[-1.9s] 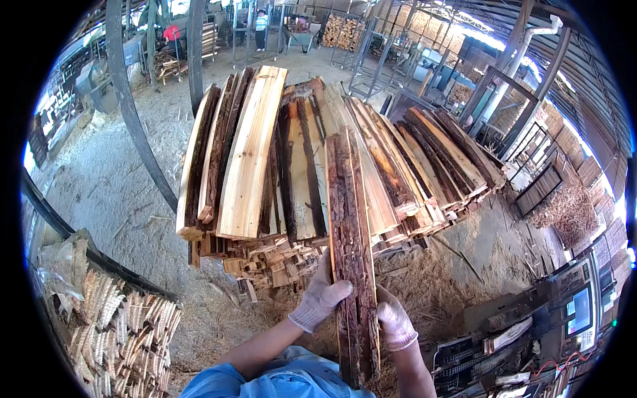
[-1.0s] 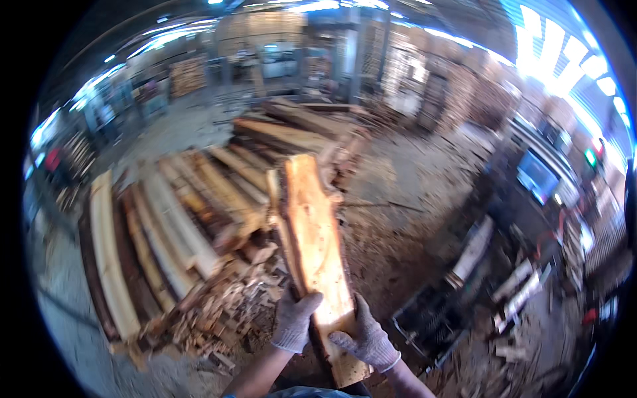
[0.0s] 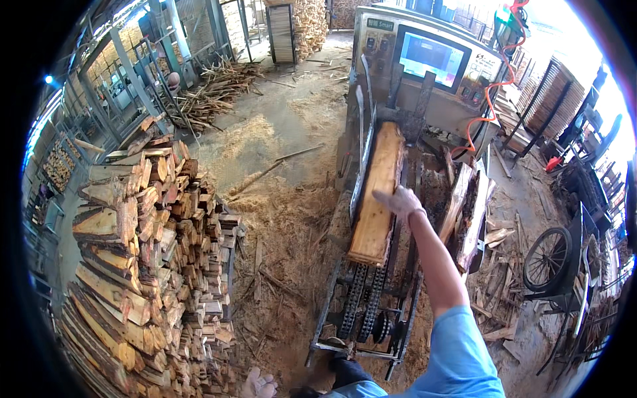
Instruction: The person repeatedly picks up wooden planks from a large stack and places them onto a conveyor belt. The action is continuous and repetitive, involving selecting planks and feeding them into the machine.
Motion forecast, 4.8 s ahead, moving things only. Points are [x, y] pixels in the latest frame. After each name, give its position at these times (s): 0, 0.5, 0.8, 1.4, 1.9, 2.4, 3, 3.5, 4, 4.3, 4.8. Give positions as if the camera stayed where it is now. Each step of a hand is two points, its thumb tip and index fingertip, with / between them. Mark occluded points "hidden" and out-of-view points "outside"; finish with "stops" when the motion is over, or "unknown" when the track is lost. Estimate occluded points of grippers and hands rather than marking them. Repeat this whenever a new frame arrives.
left hand: [269, 386]/[259, 371] [271, 383]/[268, 373] [269, 384]/[266, 371] outside outside outside unknown
right hand: [378, 190]/[388, 195] [378, 181]/[392, 179] [381, 198]/[389, 185] outside unknown

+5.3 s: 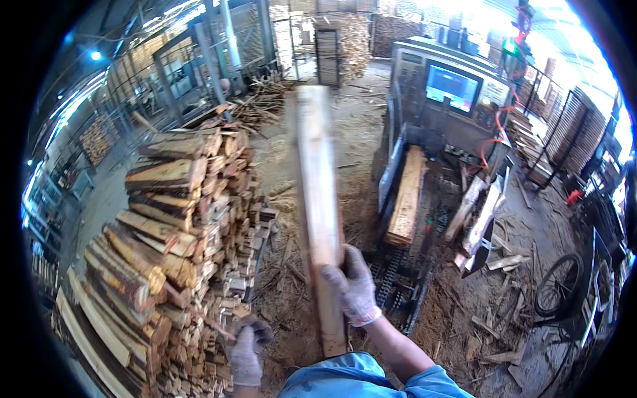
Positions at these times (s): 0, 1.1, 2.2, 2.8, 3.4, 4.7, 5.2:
long pale plank with bark side: [320, 214] hidden hidden hidden hidden [391, 212] [391, 212]
thin wood strip: [199, 313] outside hidden hidden hidden hidden hidden
dark bark slab with orange streak: [114, 271] [114, 271] [114, 271] [114, 272] [144, 314] [137, 287] [149, 247]
wide pale plank with knot: hidden hidden hidden hidden [112, 306] [123, 327] [126, 324]
pale plank with dark edges: hidden hidden hidden hidden hidden [151, 329] [146, 294]
left hand: [249, 328]/[250, 320] outside [169, 335]/[177, 329] [175, 325]/[182, 316] [180, 333]/[189, 316] [174, 338]/[182, 322] [176, 335]/[182, 328]
right hand: [323, 268]/[333, 247] [408, 187]/[419, 172] [156, 300]/[162, 262] [150, 303]/[146, 255] [209, 368]/[190, 311] [188, 335]/[196, 307] [179, 316]/[190, 274]

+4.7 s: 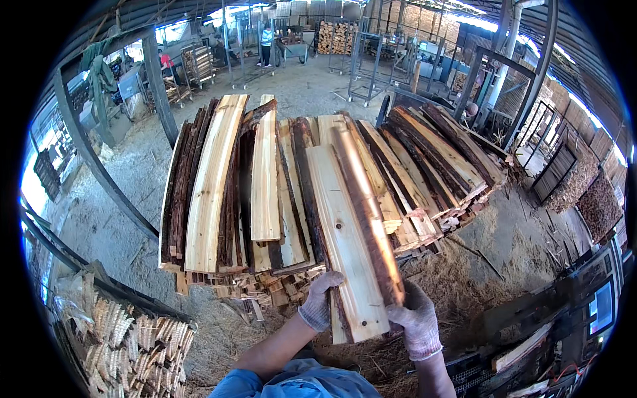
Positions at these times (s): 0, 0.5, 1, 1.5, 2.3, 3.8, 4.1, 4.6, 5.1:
dark bark slab with orange streak: [368, 214] [401, 195] stops
wide pale plank with knot: [344, 244] [339, 241] [400, 229] [537, 371] [528, 341] [533, 344] stops
pale plank with dark edges: [318, 244] [348, 216] [429, 210] hidden hidden hidden hidden hidden hidden
thick orange bark-sided plank: hidden hidden hidden hidden hidden [316, 198] [339, 234] [537, 308] [531, 352]
left hand: [340, 279]/[357, 272] [337, 274]/[344, 272] [366, 308]/[357, 275] [461, 389]/[476, 359] [356, 356]/[352, 338] [313, 253]/[304, 244] [333, 320]/[307, 303] [376, 342]/[373, 320] [383, 357]/[383, 342]
right hand: [388, 308]/[395, 283] [374, 274]/[409, 252] [396, 335]/[416, 300] [502, 386]/[500, 389] [519, 344]/[513, 354] [361, 263]/[349, 256] [343, 248]/[336, 251] [501, 349]/[513, 341] [528, 355]/[523, 360]

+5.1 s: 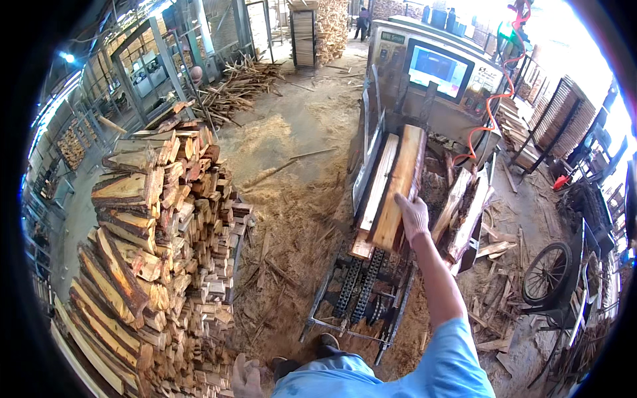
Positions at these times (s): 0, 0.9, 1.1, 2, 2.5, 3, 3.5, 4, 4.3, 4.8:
thick orange bark-sided plank: [400, 187] [383, 183] [392, 178] hidden hidden hidden hidden hidden hidden [377, 187]
left hand: [255, 368]/[246, 356] [276, 356]/[260, 342] [265, 364]/[248, 352] outside unknown
right hand: [397, 195]/[404, 199] [383, 181]/[392, 190] [385, 179]/[396, 180] [198, 351]/[175, 336] outside/[125, 397] [116, 394]/[116, 387] outside unknown

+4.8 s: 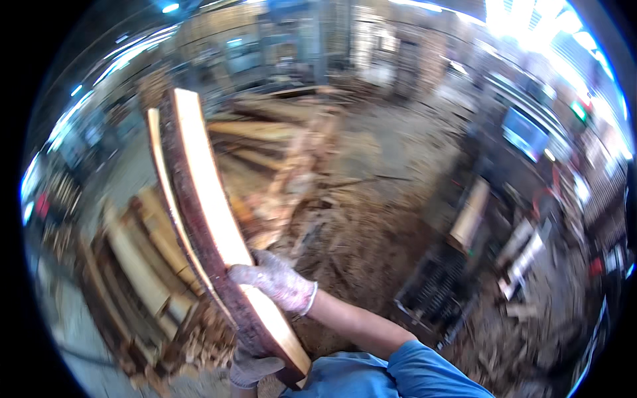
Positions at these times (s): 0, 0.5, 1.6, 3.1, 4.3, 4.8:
bunch of wide pale planks: [219, 239] [487, 240] [465, 223] [473, 217] stops
narrow bark-edged slab: hidden hidden hidden [127, 279] [126, 295] hidden
long yellow bark-edged plank: hidden hidden hidden [152, 251] [166, 255] [384, 193]
left hand: [284, 366]/[269, 324] [362, 313]/[348, 288] [339, 327]/[322, 315] [129, 297]/[136, 297] [236, 297]/[237, 284] [339, 288]/[326, 256]
right hand: [233, 273]/[234, 256] [488, 239]/[487, 246] [468, 218]/[474, 216] [205, 320]/[184, 299] [260, 332]/[247, 294] [399, 290]/[402, 277]

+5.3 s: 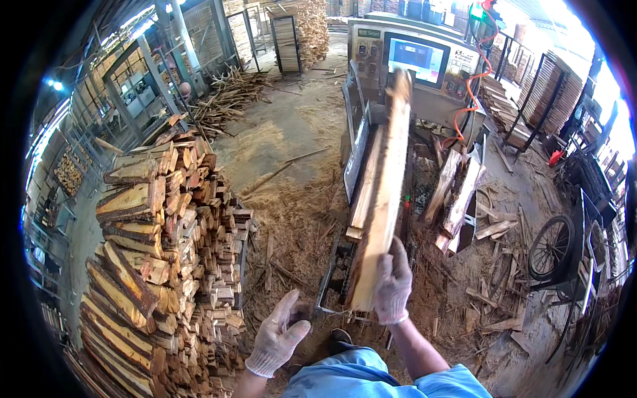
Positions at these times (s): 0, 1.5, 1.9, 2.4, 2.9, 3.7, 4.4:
long yellow bark-edged plank: [384, 194] [407, 197] [375, 177] [377, 176] [337, 211] stops
dark slab with golden face: [127, 381] [127, 381] [127, 381] [127, 381] [127, 381] [126, 395] [129, 392]
bunch of broad tan planks: [122, 364] [122, 364] [122, 364] [122, 364] [122, 364] [117, 361] [153, 347]
left hand: [310, 323]/[293, 290] [208, 256]/[199, 243] [223, 352]/[220, 342] [224, 392]/[208, 381] outside outside [164, 366]/[172, 348]
right hand: [384, 255]/[389, 238] [396, 235]/[401, 235] [367, 188]/[380, 187] [381, 171]/[391, 159] [285, 266]/[276, 245] [159, 382]/[145, 383] [217, 384]/[213, 362]

